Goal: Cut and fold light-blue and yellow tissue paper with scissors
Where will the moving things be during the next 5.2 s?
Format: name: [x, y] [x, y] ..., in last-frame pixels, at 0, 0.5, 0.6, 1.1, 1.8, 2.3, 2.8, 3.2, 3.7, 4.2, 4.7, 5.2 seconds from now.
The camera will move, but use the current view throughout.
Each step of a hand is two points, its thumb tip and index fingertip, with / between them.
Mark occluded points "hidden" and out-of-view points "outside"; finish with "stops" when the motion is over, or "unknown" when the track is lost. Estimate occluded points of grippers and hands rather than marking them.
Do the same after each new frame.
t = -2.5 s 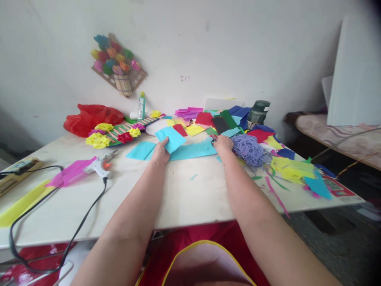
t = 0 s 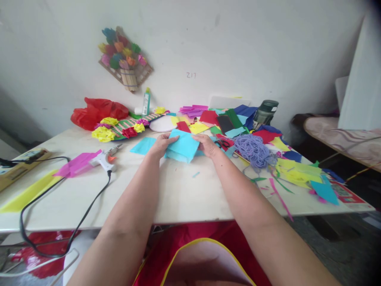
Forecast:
small light-blue tissue paper piece: [183, 145] [181, 137] [181, 137] [183, 147] [182, 149] [181, 148] [178, 150] stops
right hand: [192, 138]/[193, 141] [187, 141]/[191, 141] [187, 140]/[191, 141] [192, 140]/[191, 139] [190, 141]/[189, 135] [189, 143]/[187, 140] [187, 147]/[184, 143] stops

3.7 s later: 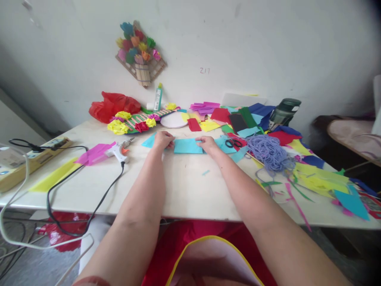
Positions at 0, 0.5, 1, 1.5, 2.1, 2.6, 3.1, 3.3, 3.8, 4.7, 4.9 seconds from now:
small light-blue tissue paper piece: [188, 146] [188, 146] [187, 146] [186, 146] [184, 147] [180, 147] [179, 146] [178, 145] [205, 147] stops
left hand: [175, 139]/[173, 138] [177, 146]/[174, 142] [176, 147]/[174, 143] [176, 147]/[174, 143] [175, 147]/[175, 145] [178, 136]/[177, 134] [198, 139]/[198, 136] [192, 136]/[195, 135] [197, 144]/[195, 139] [201, 147]/[199, 140] unknown
right hand: [196, 144]/[194, 140] [196, 144]/[194, 140] [195, 145]/[192, 140] [195, 145]/[192, 141] [189, 145]/[186, 141] [183, 155]/[179, 147] [184, 155]/[180, 144] [186, 153]/[182, 146] [201, 146]/[198, 140] [233, 138]/[233, 138] [232, 140]/[232, 140]

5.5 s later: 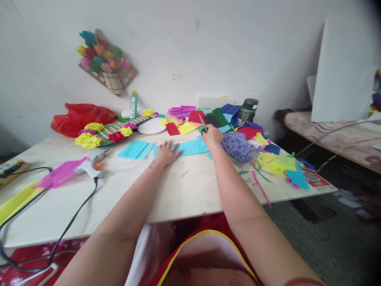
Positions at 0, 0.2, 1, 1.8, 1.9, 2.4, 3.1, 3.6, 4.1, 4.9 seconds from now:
small light-blue tissue paper piece: [180, 149] [180, 149] [180, 149] [180, 149] [180, 149] [180, 149] [167, 151] [168, 151] [169, 152] [171, 150]
black-handled scissors: [204, 127] [196, 127] [182, 134] [181, 136] stops
right hand: [205, 132]/[207, 127] [195, 128]/[196, 127] [178, 129]/[179, 133] [177, 134]/[177, 136] stops

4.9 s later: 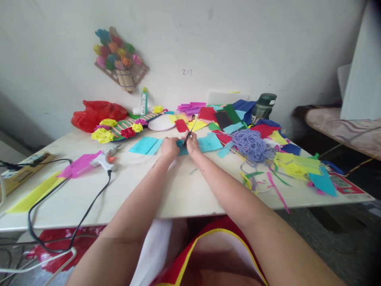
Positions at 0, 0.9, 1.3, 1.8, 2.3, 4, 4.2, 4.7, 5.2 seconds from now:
small light-blue tissue paper piece: [181, 146] [179, 147] [177, 147] [181, 148] [181, 148] [180, 141] [178, 139] [171, 136] [173, 136]
long light-blue tissue paper strip: [204, 143] [204, 143] [204, 143] [204, 143] [204, 143] [193, 135] [190, 130] [183, 127] [186, 127]
black-handled scissors: [189, 133] [189, 134] [190, 133] [190, 134] [190, 133] [209, 127] [201, 130] [199, 138] [197, 142]
right hand: [186, 131]/[186, 133] [185, 130]/[186, 133] [185, 131]/[186, 133] [185, 130]/[186, 133] [185, 131]/[186, 133] [205, 125]/[204, 125] [197, 125]/[197, 130] [198, 137]/[196, 142] [195, 142]/[194, 147]

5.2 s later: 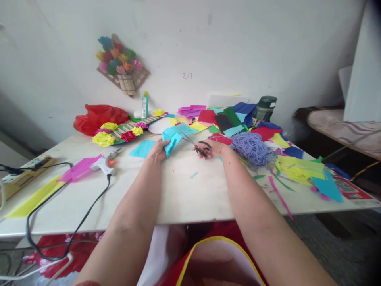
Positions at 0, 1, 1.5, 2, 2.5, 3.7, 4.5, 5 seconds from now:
right hand: [195, 145]/[194, 151] [192, 142]/[190, 150] [191, 141]/[188, 150] [190, 141]/[188, 150] [189, 143]/[188, 150] [187, 144]/[188, 149] stops

